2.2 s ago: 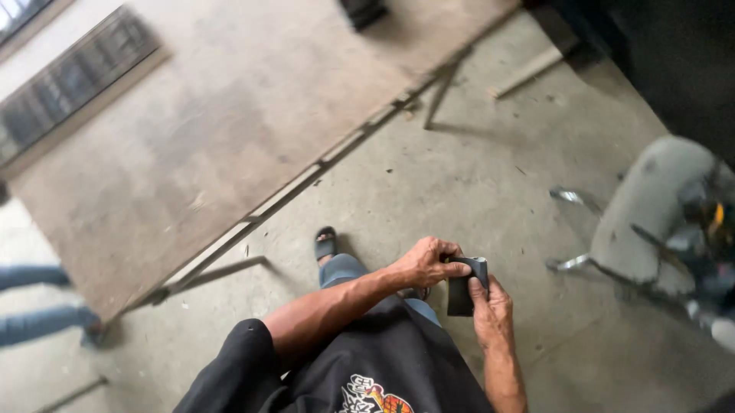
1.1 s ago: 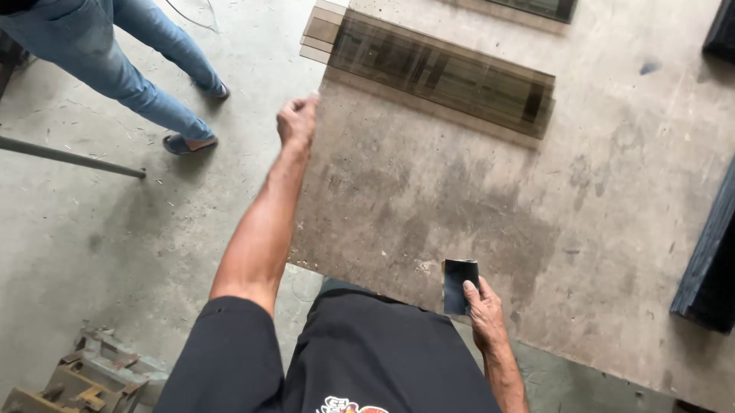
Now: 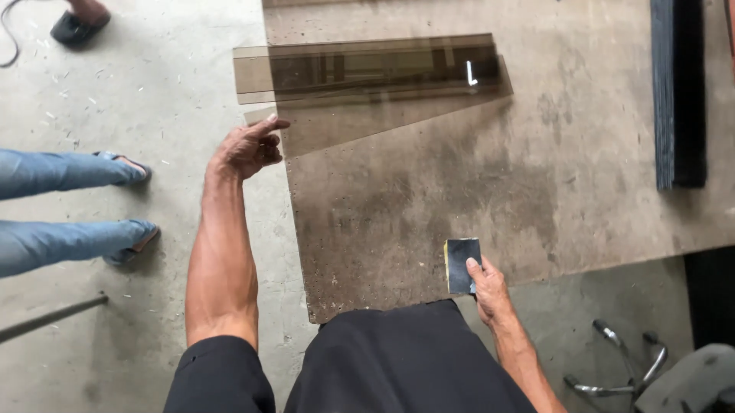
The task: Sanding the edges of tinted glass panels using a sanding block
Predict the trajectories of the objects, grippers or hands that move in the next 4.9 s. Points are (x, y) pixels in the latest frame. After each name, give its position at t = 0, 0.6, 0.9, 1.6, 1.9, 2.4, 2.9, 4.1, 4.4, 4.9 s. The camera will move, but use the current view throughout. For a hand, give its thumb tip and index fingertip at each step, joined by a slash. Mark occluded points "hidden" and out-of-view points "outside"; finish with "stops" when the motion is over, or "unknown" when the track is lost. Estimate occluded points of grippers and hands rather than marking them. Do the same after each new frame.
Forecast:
dark sanding block: (463, 265) (534, 147) (407, 175) (444, 125) (513, 106) (388, 191) (329, 222) (455, 190) (524, 156) (519, 163)
tinted glass panel: (385, 109) (432, 179) (438, 185) (436, 193) (439, 196) (448, 190) (438, 181) (444, 199) (439, 205) (441, 209)
left hand: (275, 116)/(282, 124) (360, 211)/(364, 211) (368, 230)/(369, 230) (362, 234)/(363, 238) (377, 239)/(377, 237) (371, 251)/(371, 245) (349, 249)/(351, 242) (350, 254)/(357, 248) (360, 258)/(367, 253) (371, 260)/(378, 253)
right hand: (470, 259)/(468, 251) (532, 160)/(546, 136) (437, 191)/(421, 168) (517, 130)/(514, 109) (529, 121)/(518, 102) (419, 208)/(394, 186) (366, 229)/(331, 219) (465, 213)/(438, 193) (537, 174)/(529, 153) (535, 176)/(516, 162)

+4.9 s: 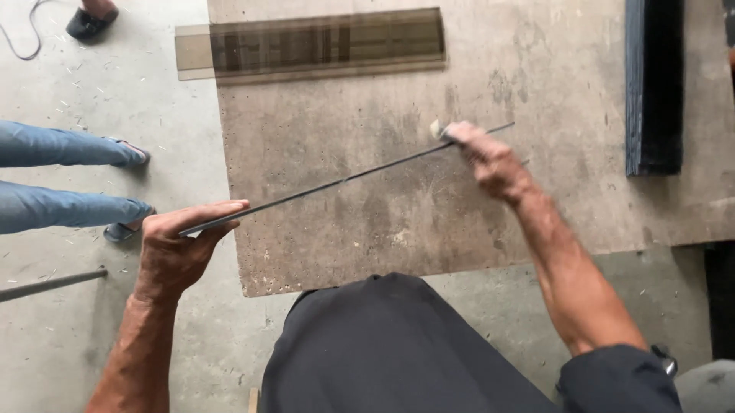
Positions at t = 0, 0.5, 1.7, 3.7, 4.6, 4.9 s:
dark sanding block: (443, 133) (481, 119) (250, 184) (488, 191) (394, 87) (407, 86)
tinted glass panel: (350, 178) (346, 175) (339, 170) (393, 56) (274, 185) (275, 180)
left hand: (241, 217)/(243, 209) (237, 212)/(240, 207) (239, 214)/(240, 208) (270, 4)/(283, 20) (144, 235)/(145, 226) (142, 231)/(144, 227)
right hand: (458, 146)/(441, 132) (490, 134)/(480, 116) (271, 197)/(248, 183) (497, 191)/(498, 180) (395, 109)/(385, 88) (417, 109)/(407, 85)

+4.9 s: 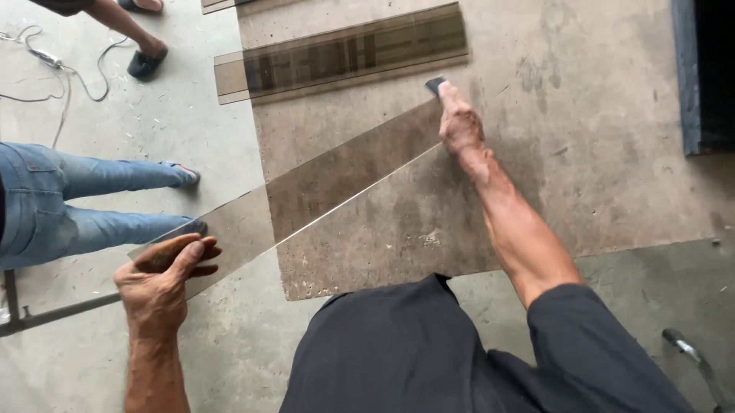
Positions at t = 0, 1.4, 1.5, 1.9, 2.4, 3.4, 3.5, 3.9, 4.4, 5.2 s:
dark sanding block: (436, 87) (254, 190) (192, 247) (176, 262) (358, 159) (434, 123) (391, 151) (308, 185) (191, 237) (501, 95)
tinted glass panel: (312, 189) (324, 191) (334, 188) (340, 192) (326, 199) (323, 190) (322, 192) (309, 201) (315, 199) (324, 201)
left hand: (200, 243)/(201, 239) (219, 248)/(221, 240) (225, 251)/(225, 246) (221, 252)/(219, 251) (217, 253)/(214, 249) (207, 256)/(204, 242) (205, 255)/(201, 242) (206, 258)/(203, 247) (213, 256)/(214, 254) (206, 265)/(217, 257)
right hand: (448, 109)/(436, 87) (278, 210)/(241, 196) (242, 247)/(199, 236) (223, 251)/(180, 248) (369, 179)/(344, 162) (452, 140)/(426, 126) (420, 152)/(397, 140) (353, 189)/(320, 182) (249, 236)/(208, 223) (517, 96)/(510, 83)

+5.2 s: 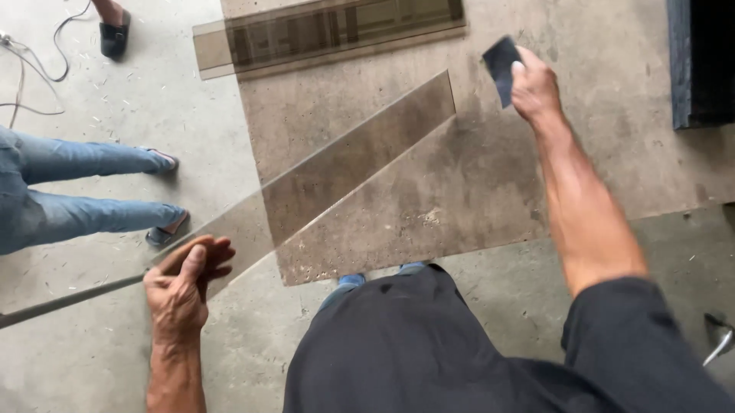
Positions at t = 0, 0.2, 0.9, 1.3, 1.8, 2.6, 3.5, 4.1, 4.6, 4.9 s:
dark sanding block: (502, 69) (600, 150) (480, 231) (432, 281) (419, 278) (323, 38) (403, 40) (149, 125) (288, 108) (210, 137)
tinted glass panel: (327, 178) (388, 186) (402, 171) stops
tinted glass panel: (331, 30) (331, 30) (331, 30) (325, 33) (314, 49) (278, 100) (285, 96) (274, 120) (279, 133) (279, 134)
left hand: (203, 246)/(213, 239) (256, 231)/(265, 230) (272, 188)/(254, 206) (213, 56)/(211, 65) (213, 62)/(221, 81) (155, 124)/(165, 124) (156, 134)/(162, 141) (172, 160)/(175, 153) (175, 172)/(174, 166) (172, 177)/(169, 178)
right hand: (518, 70)/(511, 57) (611, 160)/(603, 162) (490, 229)/(489, 226) (437, 277)/(438, 273) (422, 273)/(426, 270) (344, 73)/(343, 46) (411, 64)/(403, 43) (223, 142)/(173, 114) (309, 135)/(273, 108) (251, 168)/(211, 141)

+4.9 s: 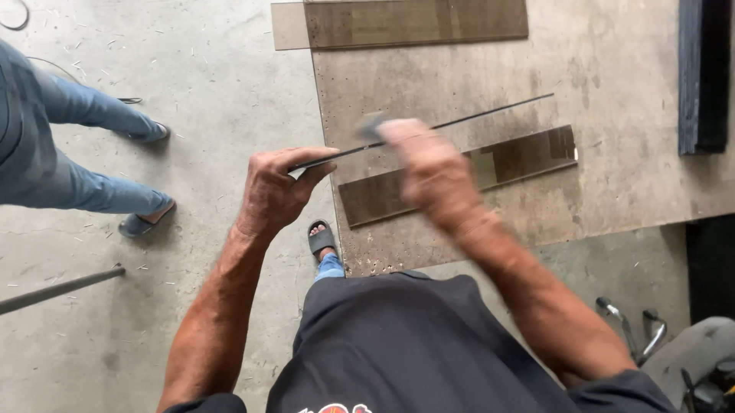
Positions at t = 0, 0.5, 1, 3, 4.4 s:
dark sanding block: (373, 126) (495, 95) (521, 99) (540, 126) (328, 84)
tinted glass panel: (427, 130) (442, 128) (493, 126) (579, 40) (423, 98)
left hand: (331, 164)/(333, 165) (334, 158)/(344, 154) (342, 164)/(349, 150) outside (278, 149)/(278, 141)
right hand: (409, 161)/(376, 130) (503, 126)/(487, 94) (550, 114)/(534, 91) (547, 132)/(552, 115) (364, 124)/(340, 102)

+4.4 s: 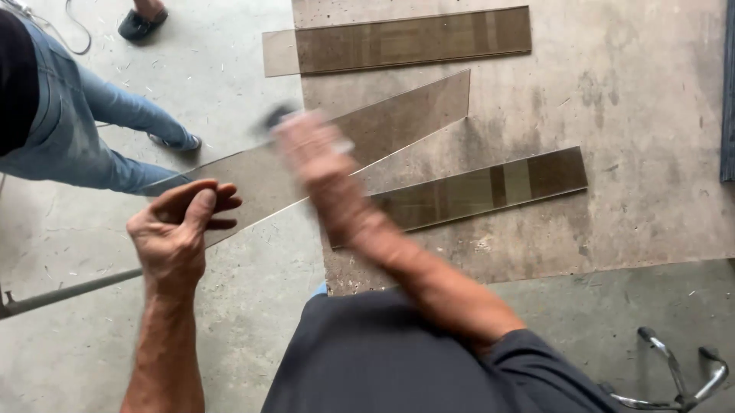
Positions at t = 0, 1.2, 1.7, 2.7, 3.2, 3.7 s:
dark sanding block: (279, 120) (176, 209) (351, 144) (475, 96) (240, 197) (355, 149)
tinted glass panel: (333, 149) (356, 152) (345, 169) (342, 173) (344, 163) (339, 173)
left hand: (213, 191)/(218, 182) (228, 214)/(227, 215) (230, 224)/(230, 210) (236, 225)/(236, 212) (230, 222)/(233, 217) (232, 228)/(235, 218)
right hand: (319, 157)/(291, 138) (252, 212)/(186, 198) (388, 163)/(344, 146) (489, 111)/(466, 94) (294, 219)/(239, 200) (400, 169)/(362, 145)

